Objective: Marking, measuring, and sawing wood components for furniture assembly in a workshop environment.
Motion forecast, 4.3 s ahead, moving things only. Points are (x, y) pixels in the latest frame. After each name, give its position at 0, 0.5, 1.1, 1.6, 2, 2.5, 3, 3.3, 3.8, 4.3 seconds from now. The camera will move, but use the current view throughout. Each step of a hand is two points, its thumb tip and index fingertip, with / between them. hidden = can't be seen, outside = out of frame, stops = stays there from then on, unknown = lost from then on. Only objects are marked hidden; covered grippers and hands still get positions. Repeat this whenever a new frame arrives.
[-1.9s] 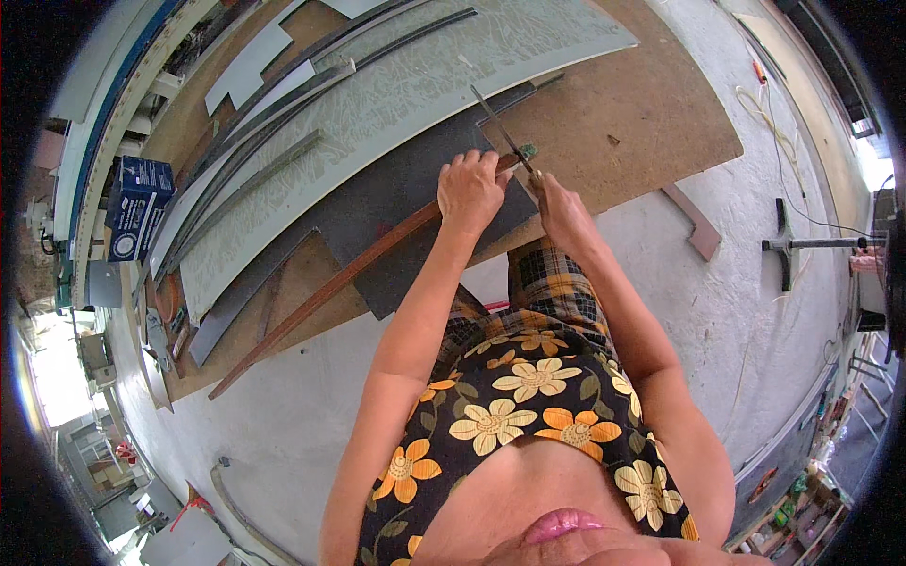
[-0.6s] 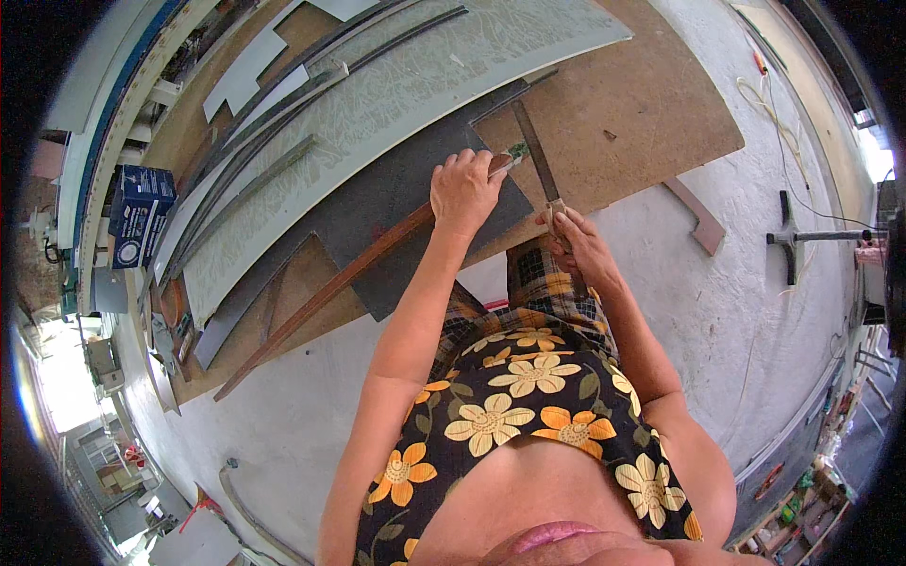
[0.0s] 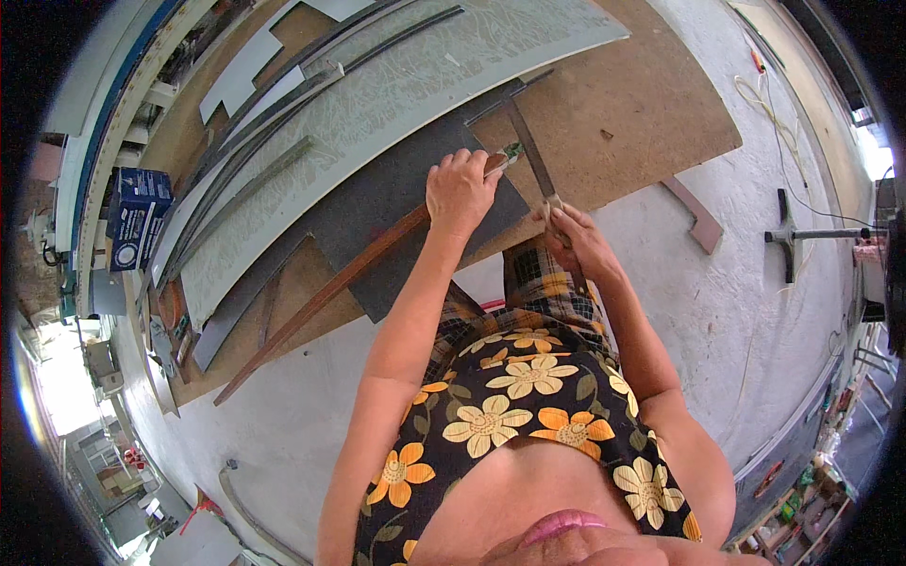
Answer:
flat metal hand file: (538, 167) (533, 162) (524, 165) (506, 152) (501, 144) (521, 177) (536, 189) (539, 184) (530, 175) (526, 173)
right hand: (551, 206)/(534, 213) (544, 203)/(527, 212) (547, 212)/(539, 215) (537, 206)/(539, 201) (533, 200)/(533, 190) (544, 222)/(544, 212) (564, 241)/(563, 226) (565, 232)/(566, 223) (558, 215)/(561, 211) (564, 228)/(561, 206)

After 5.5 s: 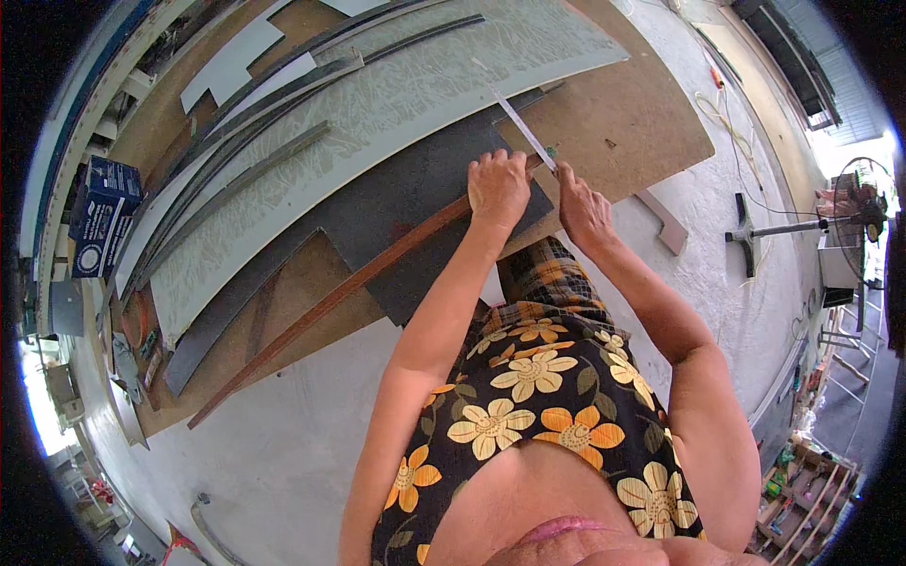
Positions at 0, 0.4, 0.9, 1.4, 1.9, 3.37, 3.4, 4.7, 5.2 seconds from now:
long brown wooden strip with green edge: (374, 266) (367, 272) (372, 265) (383, 255) (388, 252) stops
flat metal hand file: (537, 146) (539, 141) (549, 152) (555, 172) (543, 177) (577, 185) (576, 181) (548, 202) (546, 192)
left hand: (525, 171)/(515, 167) (527, 172)/(518, 166) (520, 176)/(509, 167) (520, 179)/(506, 167) (518, 181)/(504, 168) (517, 180)/(499, 166) stops
right hand: (568, 193)/(565, 177) (571, 189)/(568, 178) (579, 203)/(577, 189) (574, 208)/(554, 218) (566, 217)/(555, 226) (596, 254)/(591, 244) (594, 248)/(590, 242) (569, 237)/(569, 234) (564, 228)/(563, 223)

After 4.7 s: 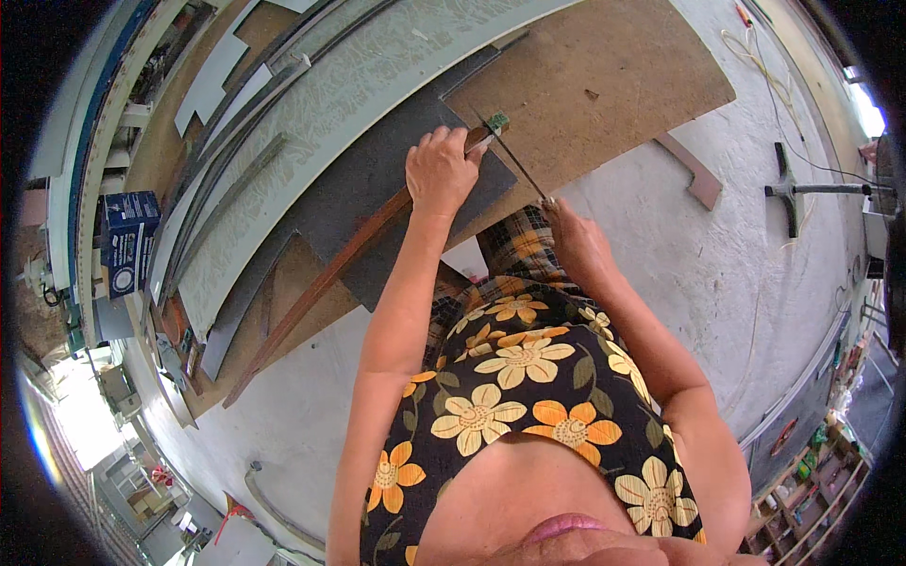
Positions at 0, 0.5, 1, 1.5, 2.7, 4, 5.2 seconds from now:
flat metal hand file: (521, 168) (515, 159) (519, 161) (519, 159) (480, 104) stops
left hand: (480, 149)/(458, 142) (478, 146)/(456, 138) (479, 146)/(458, 139) (479, 147)/(459, 135) (485, 141)/(462, 132) (488, 142)/(465, 134) (432, 194)/(412, 182)
right hand: (547, 207)/(549, 203) (539, 197)/(540, 191) (545, 202)/(544, 192) (550, 211)/(549, 198) (521, 157)/(522, 149) stops

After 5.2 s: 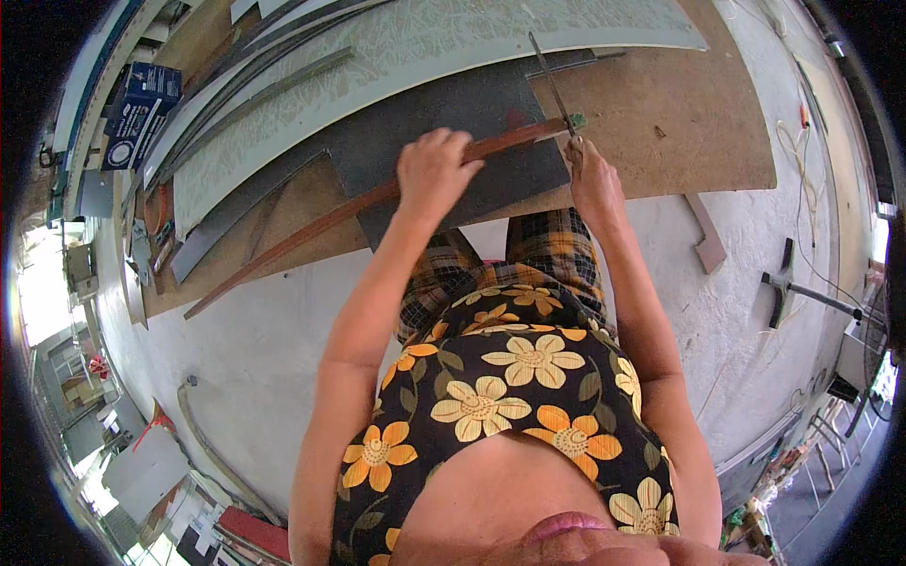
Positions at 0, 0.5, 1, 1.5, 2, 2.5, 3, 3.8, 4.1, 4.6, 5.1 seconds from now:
long brown wooden strip with green edge: (385, 190) (383, 193) (386, 191) (384, 193) (385, 191) (383, 193) (376, 201) (381, 190) (398, 187) (444, 155) (451, 155)
flat metal hand file: (556, 95) (575, 132) (565, 115) (559, 93) (559, 87) (558, 84) (570, 87) (606, 132) (598, 87) (625, 92) (640, 154)
left hand: (480, 164)/(465, 146) (453, 174)/(431, 164) (451, 173)/(430, 165) (453, 176)/(431, 166) (455, 174)/(433, 164) (452, 175)/(432, 163) (462, 176)/(442, 164) (447, 194)/(427, 178) (462, 178)/(443, 160) (497, 158)/(473, 138) (503, 160)/(480, 140)
right hand: (579, 162)/(581, 151) (591, 196)/(595, 178) (586, 190)/(588, 170) (583, 163)/(585, 156) (580, 162)/(583, 148) (578, 154)/(581, 148) (582, 152)/(590, 139) (603, 180)/(598, 172) (607, 147)/(607, 134) (631, 147)/(634, 147) (645, 209)/(646, 205)

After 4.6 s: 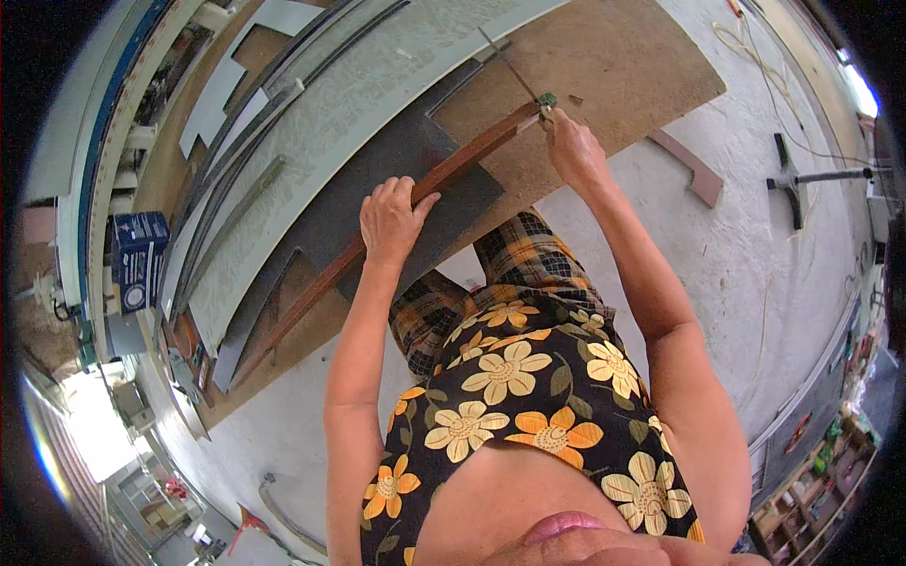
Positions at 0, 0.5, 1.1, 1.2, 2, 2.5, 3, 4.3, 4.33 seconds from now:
flat metal hand file: (521, 81) (563, 131) (570, 142) (564, 136) (538, 96) (533, 91) (532, 89) (562, 100) (563, 101)
left hand: (434, 199)/(407, 190) (440, 199)/(414, 190) (440, 197)/(413, 184) (437, 195)/(412, 182) (480, 161)/(462, 148) (481, 160)/(460, 142) (479, 157)/(460, 142) (477, 158)/(466, 135) (476, 159)/(467, 134)
right hand: (551, 130)/(556, 127) (590, 182)/(592, 177) (593, 195)/(595, 189) (589, 194)/(591, 188) (563, 150)/(566, 148) (559, 143)/(562, 140) (563, 140)/(563, 137) (585, 154)/(588, 154) (586, 155)/(589, 156)

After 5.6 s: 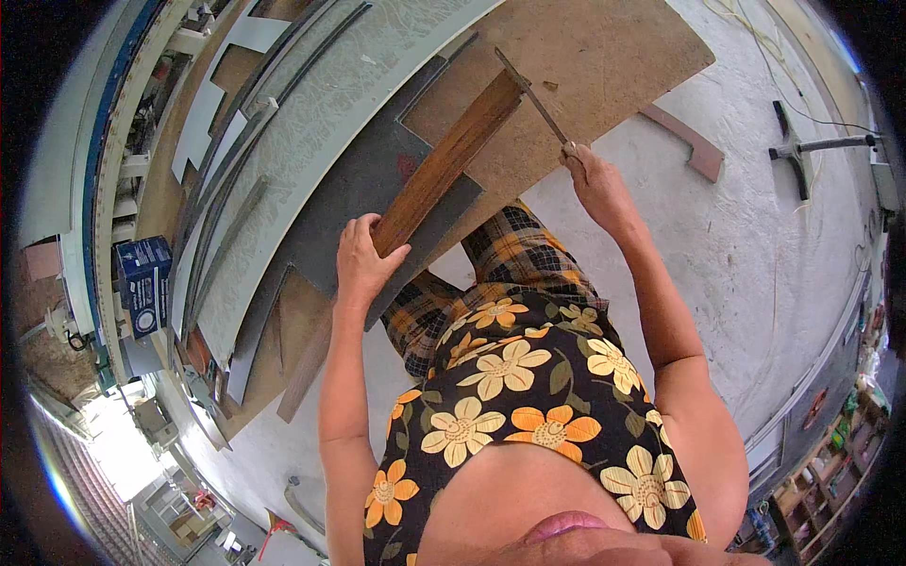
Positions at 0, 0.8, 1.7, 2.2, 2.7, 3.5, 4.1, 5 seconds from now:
long brown wooden strip with green edge: (388, 235) (376, 215) (375, 221) stops
flat metal hand file: (541, 108) (541, 114) (536, 104) (531, 105) (528, 114) (528, 117) (511, 95) (499, 78)
left hand: (403, 246)/(376, 217) (377, 234)/(360, 206) (420, 193)/(407, 168) (494, 129)/(471, 113) (498, 127)/(474, 118) (501, 125)/(475, 122) stops
right hand: (570, 160)/(572, 159) (573, 172)/(572, 170) (570, 160)/(570, 157) (567, 159)/(570, 154) (565, 165)/(567, 163) (565, 170)/(567, 167) (545, 144)/(550, 143) (535, 127)/(541, 126)

